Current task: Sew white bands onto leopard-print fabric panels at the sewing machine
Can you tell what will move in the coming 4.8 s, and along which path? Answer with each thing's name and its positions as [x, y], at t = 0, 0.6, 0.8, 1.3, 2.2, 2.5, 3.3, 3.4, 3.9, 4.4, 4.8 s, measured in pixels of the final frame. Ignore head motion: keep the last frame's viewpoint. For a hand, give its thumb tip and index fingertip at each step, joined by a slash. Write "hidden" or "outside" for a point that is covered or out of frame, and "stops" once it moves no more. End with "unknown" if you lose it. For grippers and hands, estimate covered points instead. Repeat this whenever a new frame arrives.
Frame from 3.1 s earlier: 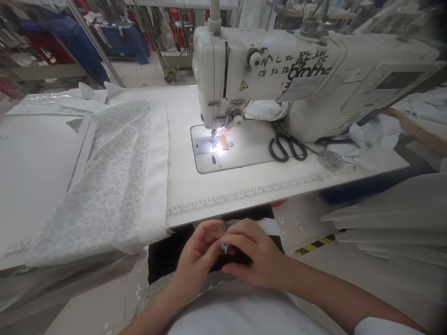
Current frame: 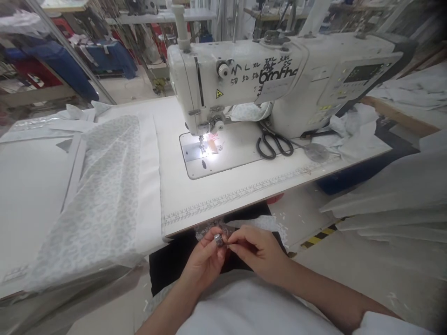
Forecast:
metal bobbin case: [219, 240] [217, 228] [202, 178] [195, 153] [204, 160] [211, 184] [219, 203] [221, 204] [218, 207] [215, 208] [214, 209]
left hand: [220, 243]/[220, 231] [217, 230]/[218, 221] [204, 184]/[204, 179] [194, 156]/[194, 153] [204, 157]/[206, 160] [211, 183]/[214, 180] [214, 199]/[221, 198] [216, 199]/[223, 199] [215, 204]/[220, 202] [214, 206]/[215, 203] [212, 207]/[215, 204]
right hand: [234, 246]/[229, 248] [228, 225]/[227, 233] [216, 177]/[219, 183] [206, 154]/[210, 158] [211, 153]/[214, 158] [222, 170]/[227, 176] [233, 187]/[238, 194] [232, 187]/[236, 195] [232, 182]/[237, 190] [227, 188]/[233, 195] [225, 192]/[232, 198]

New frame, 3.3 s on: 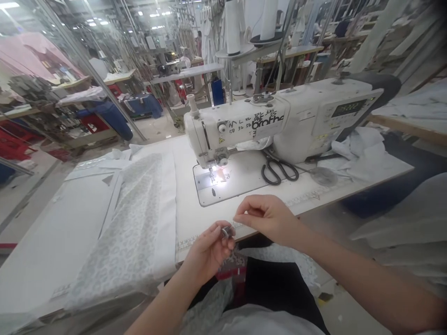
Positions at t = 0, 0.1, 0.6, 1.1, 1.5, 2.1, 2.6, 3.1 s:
metal bobbin case: [226, 232] [228, 232] [226, 235] [224, 236] [223, 237] [223, 239] [224, 245] [223, 249]
left hand: [222, 228]/[228, 227] [224, 228]/[230, 227] [223, 233]/[228, 231] [222, 234]/[224, 231] [221, 235]/[223, 233] [221, 235]/[221, 231] [219, 238]/[227, 239] [227, 249]/[229, 249]
right hand: [236, 218]/[240, 225] [235, 219]/[239, 226] [234, 215]/[239, 221] [231, 219]/[237, 225] [229, 223]/[235, 229] [221, 228]/[226, 227] [225, 251]/[216, 240] [222, 259]/[215, 248]

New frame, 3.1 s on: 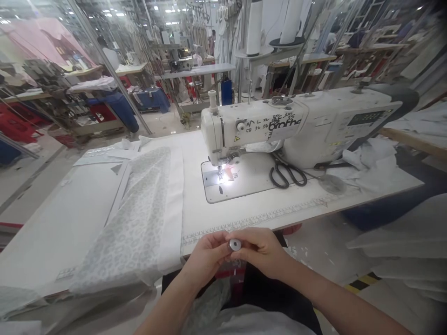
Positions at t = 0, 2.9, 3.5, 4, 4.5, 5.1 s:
leopard-print fabric panel: [137, 219] [137, 219] [137, 219] [147, 226] [166, 232] [178, 241]
white fabric band: [173, 207] [173, 207] [173, 207] [175, 217] [215, 227] [226, 230]
right hand: [231, 254]/[224, 243] [251, 200]/[250, 203] [255, 206]/[252, 208] [175, 290]/[173, 271] [226, 296]/[219, 252] [224, 269]/[222, 275]

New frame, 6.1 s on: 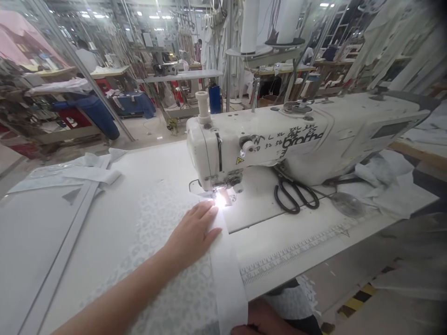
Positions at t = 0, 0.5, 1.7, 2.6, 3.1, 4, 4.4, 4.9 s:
leopard-print fabric panel: [164, 274] [162, 271] [169, 284] [154, 306] [158, 274] [159, 245] [155, 243] [155, 235]
white fabric band: [227, 265] [227, 267] [242, 283] [237, 290] [227, 280] [223, 247] [222, 245] [220, 237]
left hand: [218, 227]/[221, 209] [217, 227]/[222, 209] [228, 291]/[232, 269] [232, 286]/[235, 253] [223, 264]/[228, 236] [221, 253]/[227, 235] [218, 240]/[224, 222] [219, 271]/[227, 234]
right hand: [232, 333]/outside outside outside outside [255, 322]/outside [248, 287]/[232, 284] [233, 253]/[227, 256] [237, 277]/[234, 290]

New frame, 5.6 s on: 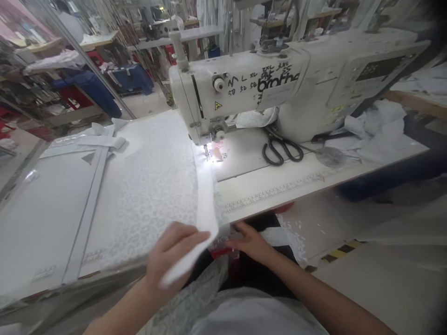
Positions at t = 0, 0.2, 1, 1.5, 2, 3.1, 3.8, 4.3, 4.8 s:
leopard-print fabric panel: [155, 191] [163, 196] [164, 204] [162, 205] [154, 192] [152, 156] [153, 144] [152, 137] [167, 204]
white fabric band: [205, 200] [216, 209] [218, 212] [214, 207] [214, 206] [201, 161] [190, 141] [188, 140] [148, 167]
left hand: [195, 248]/[210, 238] [216, 273]/[229, 263] [233, 291]/[241, 283] [228, 282]/[237, 281] [208, 209]/[211, 191] [200, 184]/[206, 179] [197, 165]/[205, 161] unknown
right hand: [226, 244]/[222, 232] [228, 268]/[227, 271] [244, 282]/[251, 295] [247, 282]/[242, 290] [235, 250]/[233, 262] [216, 178]/[215, 187] [213, 163]/[208, 162] [216, 161]/[211, 159] [212, 188]/[202, 173]

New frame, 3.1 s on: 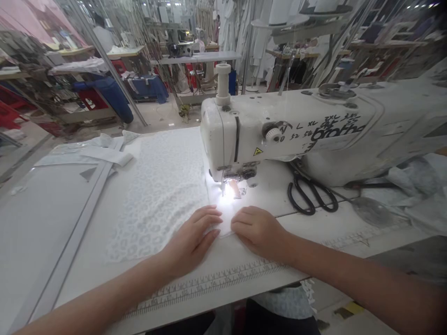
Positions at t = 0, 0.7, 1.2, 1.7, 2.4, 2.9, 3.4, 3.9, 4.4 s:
leopard-print fabric panel: [164, 191] [166, 173] [166, 165] [174, 262] [168, 254] [169, 245] [170, 246] [170, 257] [169, 257]
white fabric band: [220, 200] [209, 172] [206, 170] [157, 205] [159, 205] [157, 203] [161, 203] [159, 205] [157, 195]
left hand: [218, 233]/[226, 226] [214, 204]/[224, 199] unknown
right hand: [238, 227]/[235, 236] [233, 204]/[226, 199] [237, 201]/[231, 197] [232, 242]/[222, 218] [296, 215]/[282, 206] unknown

